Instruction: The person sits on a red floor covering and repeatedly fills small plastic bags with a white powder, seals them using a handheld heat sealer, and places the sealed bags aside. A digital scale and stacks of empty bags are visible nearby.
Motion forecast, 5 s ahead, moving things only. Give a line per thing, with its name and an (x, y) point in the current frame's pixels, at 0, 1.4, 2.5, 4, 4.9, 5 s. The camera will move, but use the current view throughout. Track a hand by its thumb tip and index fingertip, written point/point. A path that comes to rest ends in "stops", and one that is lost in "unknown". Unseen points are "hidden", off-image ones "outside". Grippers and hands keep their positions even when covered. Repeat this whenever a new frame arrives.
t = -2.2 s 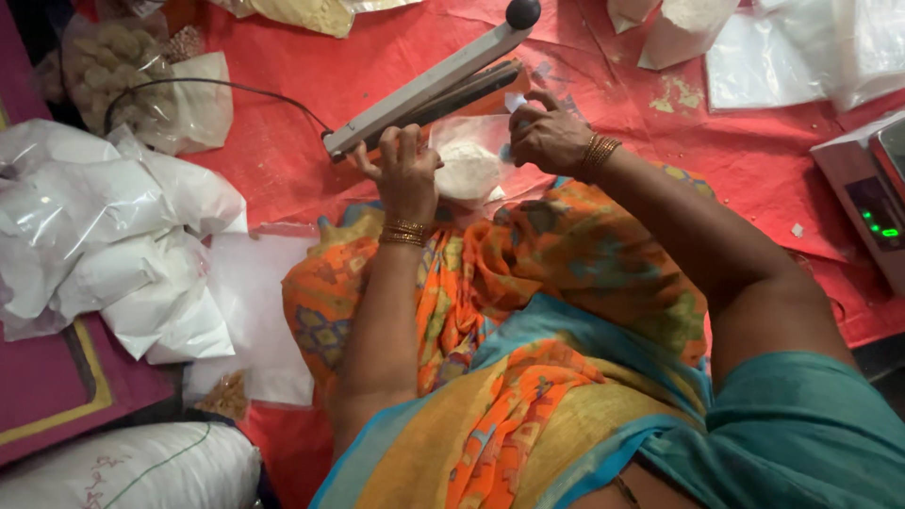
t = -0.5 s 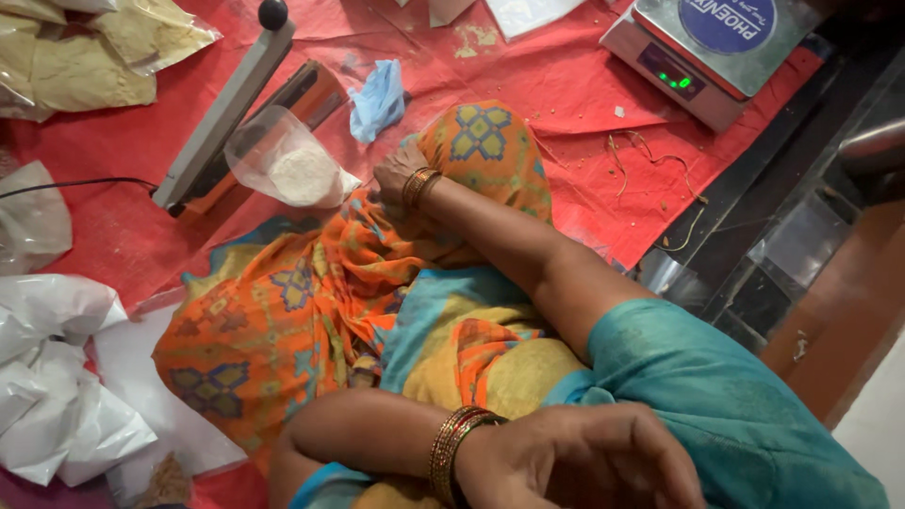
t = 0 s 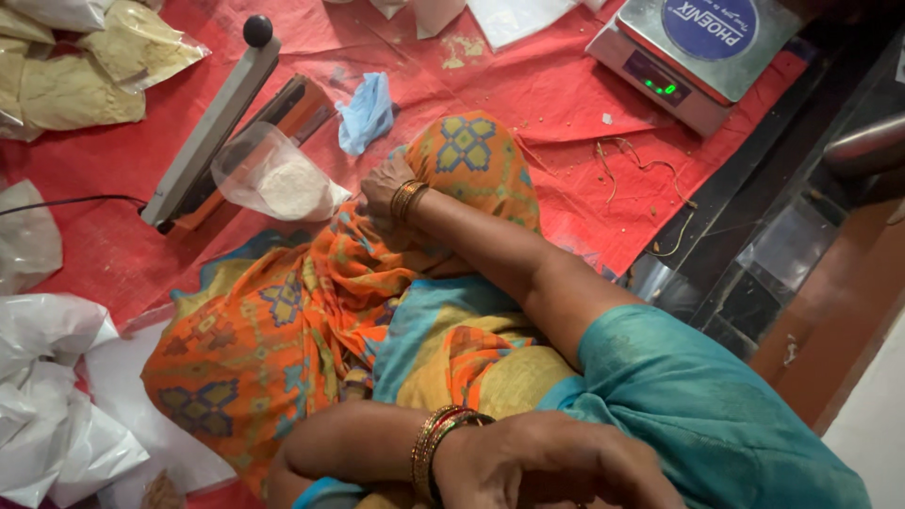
small clear bag of white powder: (283, 180) (283, 180) (283, 180) (263, 182) (314, 206) (317, 207)
left hand: outside/(625, 503) outside/(619, 490) (617, 498)/(655, 493) (351, 230)/(350, 205) (258, 219)/(256, 203) (258, 215)/(261, 204)
right hand: (362, 207)/(379, 193) (356, 206)/(377, 191) (354, 208)/(374, 193) (348, 164)/(334, 120) (294, 209)/(297, 205) (295, 207)/(297, 205)

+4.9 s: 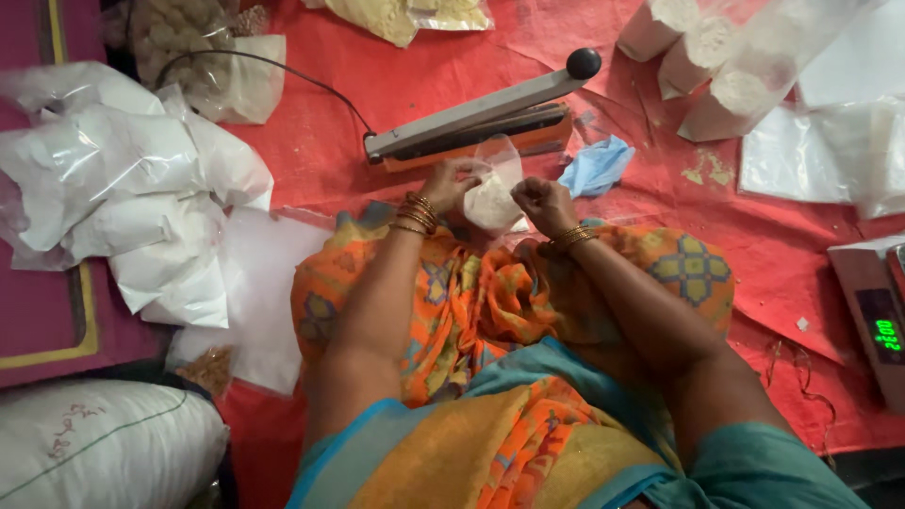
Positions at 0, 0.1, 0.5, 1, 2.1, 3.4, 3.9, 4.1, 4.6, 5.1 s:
small clear bag of white powder: (492, 192) (493, 194) (497, 198) (500, 197) (510, 196) (508, 207) (508, 207) (510, 206) (512, 200) (504, 216)
left hand: (479, 182)/(486, 169) (480, 179)/(488, 173) (450, 164)/(457, 168) (462, 165)/(462, 169) (461, 161)/(462, 164) (470, 168)/(467, 168) (471, 172)/(466, 168) (472, 166)/(469, 168) (468, 159)/(464, 174) (470, 155)/(462, 175)
right hand: (515, 195)/(518, 193) (516, 194)/(516, 193) (545, 166)/(544, 170) (541, 156)/(543, 158) (554, 132)/(560, 126) (567, 79)/(572, 85) (566, 78)/(569, 85) (562, 82)/(570, 87) (583, 117)/(591, 107) (492, 166)/(484, 145)

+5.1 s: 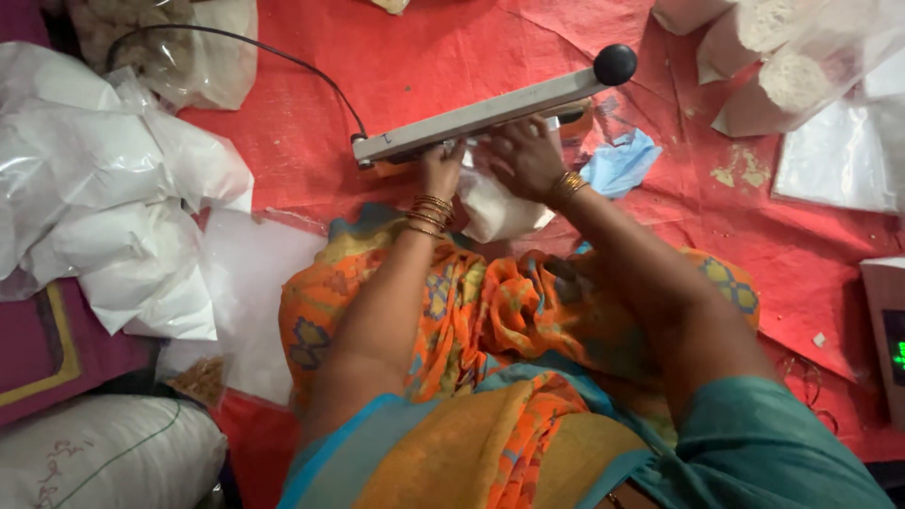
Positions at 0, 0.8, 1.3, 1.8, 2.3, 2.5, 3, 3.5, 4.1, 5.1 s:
grey and orange heat sealer: (478, 124) (478, 124) (478, 124) (472, 136) (469, 138) (468, 137) (470, 137) (499, 114) stops
small clear bag of white powder: (501, 201) (503, 181) (509, 187) (508, 193) (506, 194) (505, 193) (506, 190) (494, 173) (529, 244) (520, 256)
left hand: (464, 141)/(455, 162) (462, 145)/(458, 156) (461, 146)/(456, 170) (459, 151)/(457, 167) (460, 152)/(460, 165) (461, 150)/(461, 166) (461, 146)/(460, 159) (466, 152)/(461, 147) (521, 212)/(521, 215) (510, 201)/(503, 203)
right hand: (491, 166)/(483, 141) (553, 125)/(563, 108) (655, 56)/(656, 35) (586, 64)/(583, 59) (578, 71)/(581, 73) (578, 70)/(580, 72) (576, 76)/(585, 61) (537, 246)/(535, 221) (588, 173)/(581, 165) (510, 230)/(494, 226)

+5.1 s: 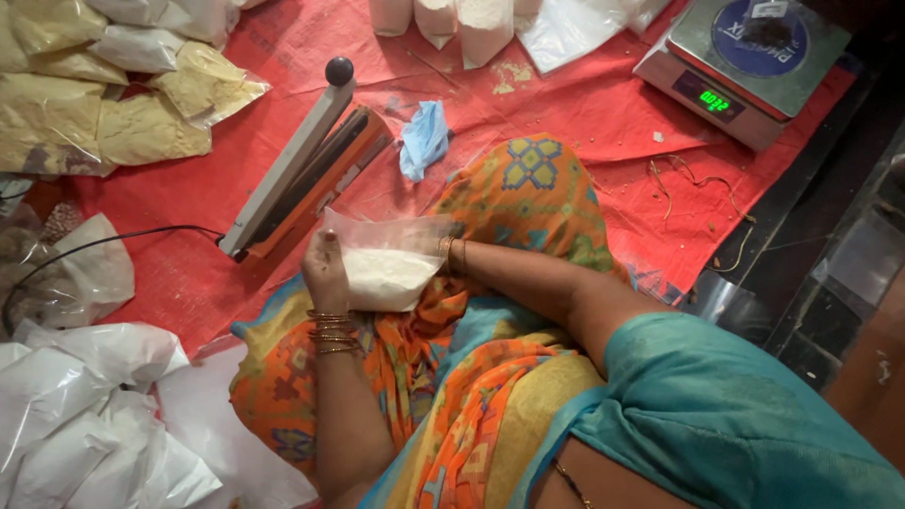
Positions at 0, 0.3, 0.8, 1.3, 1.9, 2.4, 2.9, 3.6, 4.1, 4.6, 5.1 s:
small clear bag of white powder: (389, 266) (389, 259) (383, 226) (377, 226) (380, 227) (385, 237) (235, 107) hidden hidden hidden hidden
left hand: (333, 233)/(339, 238) (335, 233)/(319, 213) (325, 232)/(325, 227) (329, 240)/(329, 231) (272, 235)/(275, 230) (204, 251)/(222, 245) (213, 253)/(232, 240) (236, 246)/(253, 237) (243, 257)/(259, 250) (328, 264)/(335, 263) (328, 254)/(333, 254)
right hand: (369, 253)/(360, 259) (367, 247)/(358, 253) (375, 241)/(368, 247) (374, 239)/(367, 245) (370, 231)/(365, 238) (358, 229)/(354, 237) (255, 84)/(253, 96) (416, 181)/(414, 182) (486, 141)/(491, 136) outside outside

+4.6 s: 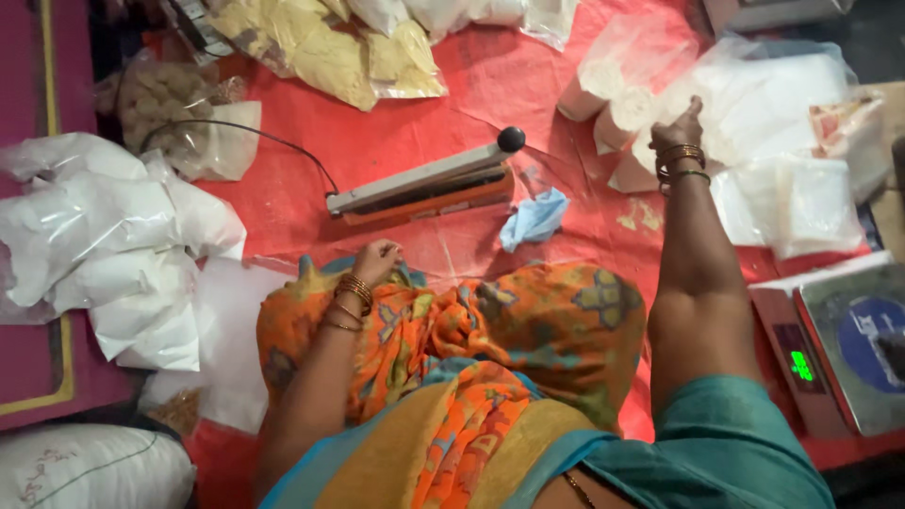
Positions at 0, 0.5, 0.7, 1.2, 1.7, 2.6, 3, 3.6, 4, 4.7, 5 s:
small clear bag of white powder: (648, 158) (649, 168) (645, 166) (500, 221) (437, 231) (443, 226) (443, 226) (443, 226) (447, 222) stops
light blue cloth: (533, 219) (533, 219) (533, 219) (533, 219) (533, 219) (523, 226) (514, 238) (471, 244) (481, 257) (487, 242) (489, 240)
left hand: (397, 247)/(402, 249) (403, 238)/(406, 241) (406, 233)/(411, 234) (419, 245)/(423, 248) (430, 256)/(429, 244) (413, 250)/(416, 249) (414, 236)/(418, 230) (451, 279)/(457, 278) (434, 250)/(437, 234) (422, 236)/(418, 234) (421, 237)/(416, 237)
right hand: (659, 126)/(692, 97) (674, 139)/(674, 140) (699, 137)/(686, 140) (559, 183)/(546, 183) (471, 206)/(464, 197) (536, 209)/(542, 205) (510, 224)/(510, 229) (495, 220)/(480, 216) (505, 215)/(506, 199) (429, 251)/(437, 249) (435, 248)/(438, 255)

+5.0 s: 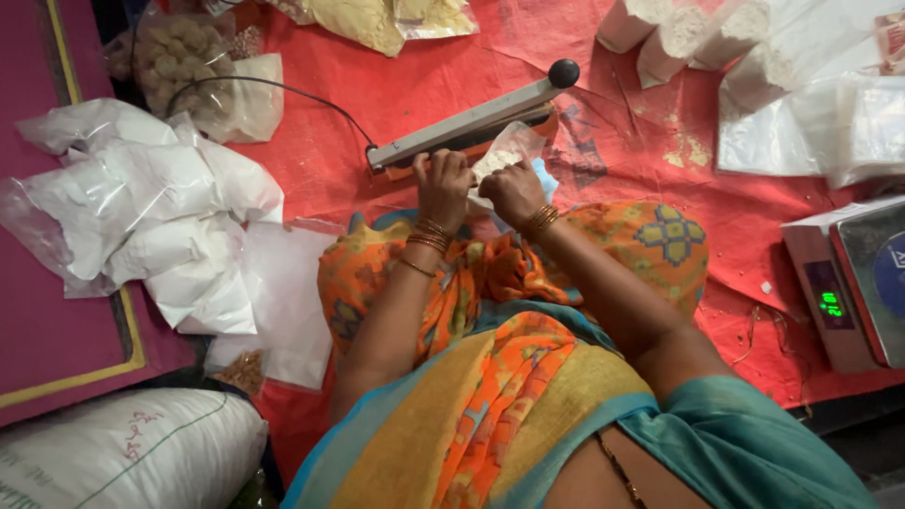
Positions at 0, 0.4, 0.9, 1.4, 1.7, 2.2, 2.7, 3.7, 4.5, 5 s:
small clear bag of white powder: (506, 156) (497, 175) (493, 195) (503, 195) (523, 195) (507, 191) (499, 203) (502, 179) (511, 185) (511, 195)
light blue cloth: (543, 178) (532, 202) (549, 207) (533, 222) (557, 226) (551, 224) (534, 228) (549, 206) (536, 214) (556, 168)
left hand: (473, 179)/(468, 180) (470, 181)/(465, 177) (465, 215)/(464, 218) (474, 162)/(471, 161) (502, 166)/(499, 163) (478, 223)/(468, 214) (466, 185)/(462, 185) (475, 205)/(473, 201) (496, 215)/(498, 201) (493, 216)/(494, 215)
right hand: (484, 192)/(487, 199) (526, 191)/(523, 200) (497, 226)/(497, 230) (531, 197)/(529, 207) (493, 228)/(490, 229) (479, 230)/(487, 228) (530, 222)/(529, 217) (469, 219)/(482, 213) (533, 201)/(528, 207) (561, 165)/(554, 166)

